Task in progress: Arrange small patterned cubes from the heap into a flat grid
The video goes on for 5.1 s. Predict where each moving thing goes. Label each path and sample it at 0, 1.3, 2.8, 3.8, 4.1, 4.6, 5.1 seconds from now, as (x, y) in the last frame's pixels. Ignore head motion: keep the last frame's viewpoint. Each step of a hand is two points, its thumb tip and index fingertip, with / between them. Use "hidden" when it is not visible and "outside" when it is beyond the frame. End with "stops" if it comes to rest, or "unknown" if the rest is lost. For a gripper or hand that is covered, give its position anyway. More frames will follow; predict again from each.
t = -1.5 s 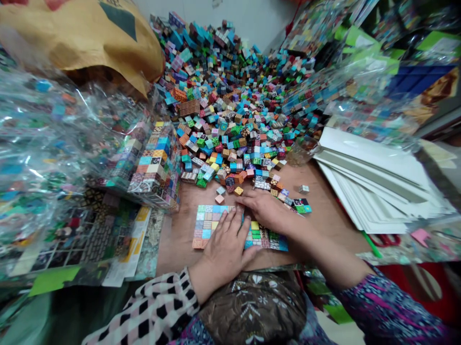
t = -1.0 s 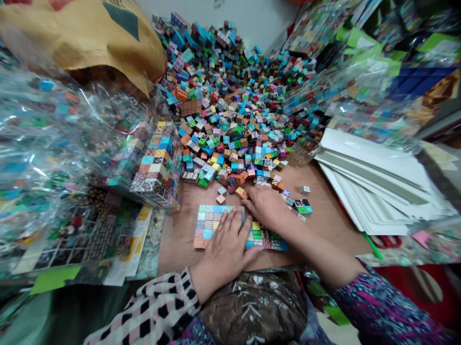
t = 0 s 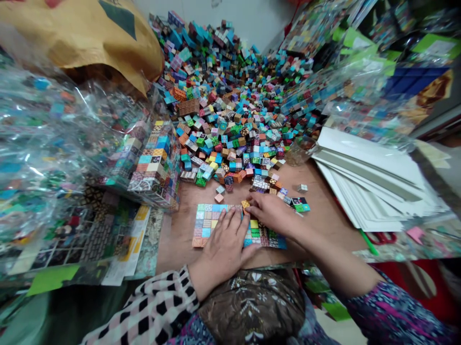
dark teal cube pair: hidden (275, 221) hidden hidden (287, 229) (289, 216) (264, 212)
left hand: (259, 247)/(249, 215) (260, 247)/(249, 216) (270, 244)/(267, 221) (279, 251)/(277, 225) (279, 250)/(276, 224) (252, 236)/(251, 217) (237, 249)/(230, 214)
right hand: (250, 206)/(248, 206) (282, 223)/(271, 214) (285, 246)/(270, 221) (292, 243)/(276, 223) (291, 233)/(281, 225) (292, 220)/(282, 211) (267, 213)/(262, 214)

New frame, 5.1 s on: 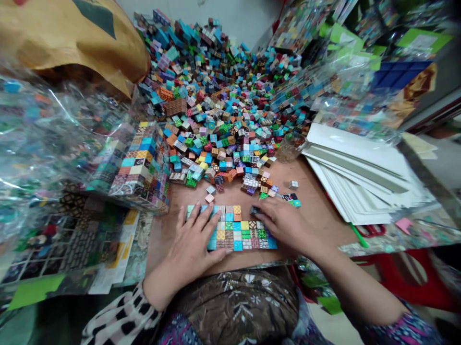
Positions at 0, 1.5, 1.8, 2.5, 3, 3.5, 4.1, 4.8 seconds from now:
dark teal cube pair: (255, 211) hidden hidden (219, 191) stops
pale pink cube pair: (210, 195) hidden hidden (242, 199) (243, 204) (245, 212) (244, 212) hidden
right hand: (258, 212)/(253, 213) (209, 199)/(209, 200) (213, 200)/(213, 199) (242, 201)/(241, 204) (243, 203)/(244, 208) (249, 207)/(246, 210) (246, 212)/(242, 207) (246, 253)/(237, 207)

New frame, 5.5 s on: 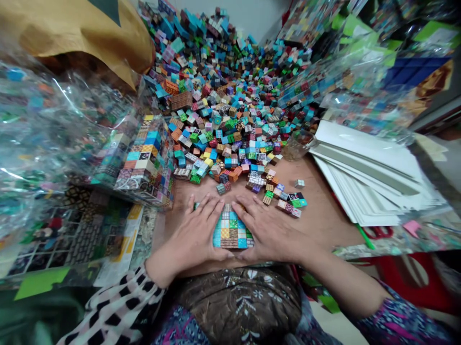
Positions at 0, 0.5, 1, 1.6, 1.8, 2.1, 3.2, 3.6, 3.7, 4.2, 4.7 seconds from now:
pink and purple cube strip: (289, 208) (289, 208) (289, 208) (289, 208) (289, 208) (289, 208) (287, 207) (281, 215) (275, 217) (263, 220) (263, 220)
left hand: (231, 256)/(224, 203) (219, 250)/(217, 207) (222, 248)/(221, 206) (238, 261)/(232, 207) (248, 262)/(242, 207) (248, 252)/(246, 209) (245, 255)/(245, 211) (247, 254)/(246, 210) (248, 254)/(246, 210) (247, 252)/(247, 209) (249, 255)/(256, 221)
right hand: (236, 254)/(233, 204) (235, 246)/(226, 206) (233, 246)/(220, 203) (258, 250)/(252, 206) (264, 247)/(259, 209) (259, 248)/(253, 218) (287, 212)/(284, 204) (281, 218)/(274, 213) (277, 218)/(269, 213) (268, 221)/(258, 218) (278, 215)/(268, 211)

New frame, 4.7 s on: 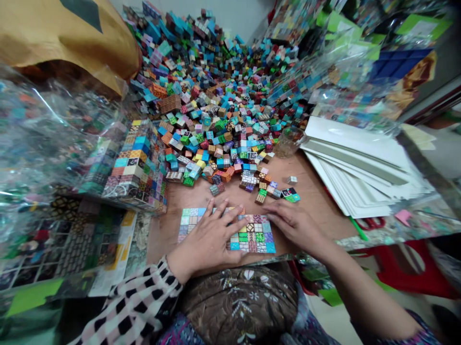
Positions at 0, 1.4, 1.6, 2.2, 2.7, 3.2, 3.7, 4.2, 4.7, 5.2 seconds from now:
green and brown cube pair: (261, 196) (254, 210) stops
pale gray-green cube: (293, 179) (293, 179) (293, 179) (293, 179) (268, 200) (263, 210) stops
left hand: (244, 255)/(250, 221) (244, 255)/(249, 221) (243, 255)/(250, 220) (244, 254)/(250, 220) (244, 254)/(250, 220) (244, 254)/(250, 220) (244, 254)/(249, 220) (244, 254)/(250, 221) (242, 254)/(249, 220) (193, 230)/(195, 209)
right hand: (271, 213)/(261, 210) (256, 209)/(248, 210) (255, 209)/(247, 209) (293, 181)/(290, 178) (273, 201)/(269, 196) (269, 210)/(259, 209) (262, 223)/(257, 205) (260, 228)/(257, 208) (268, 220)/(263, 209) (268, 220)/(265, 204)

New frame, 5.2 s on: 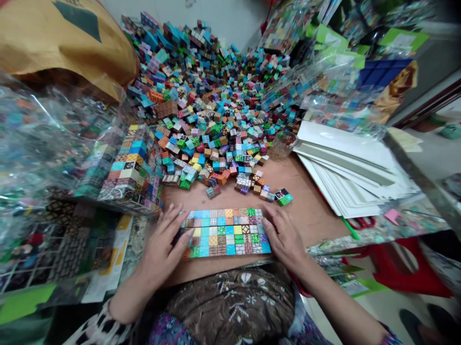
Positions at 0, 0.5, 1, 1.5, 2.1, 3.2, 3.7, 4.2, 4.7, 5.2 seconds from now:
right hand: (263, 222)/(260, 206) (244, 234)/(246, 208) (244, 230)/(244, 208) (243, 228)/(242, 206) (248, 226)/(242, 207) (261, 219)/(249, 214) (254, 218)/(242, 214) (244, 218)/(232, 215) (234, 218)/(225, 217) (229, 218)/(219, 216)

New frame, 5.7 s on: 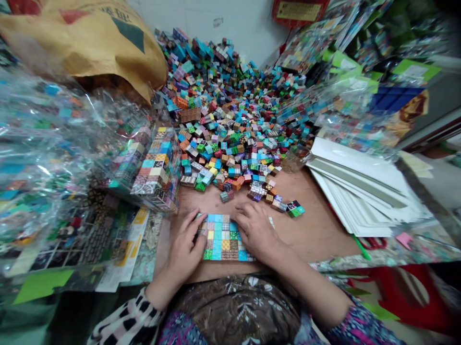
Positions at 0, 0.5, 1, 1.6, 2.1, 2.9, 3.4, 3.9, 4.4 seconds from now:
left hand: (202, 231)/(205, 216) (202, 232)/(205, 215) (202, 232)/(205, 215) (201, 231)/(205, 215) (197, 230)/(203, 214) (190, 231)/(198, 212) (191, 228)/(197, 214) (194, 226)/(196, 212) (184, 232)/(191, 218)
right hand: (239, 222)/(230, 219) (235, 224)/(225, 220) (229, 227)/(216, 220) (221, 229)/(210, 221) (221, 230)/(210, 220) (220, 230)/(204, 221) (221, 230)/(204, 220) (220, 228)/(205, 219) (287, 243)/(280, 221)

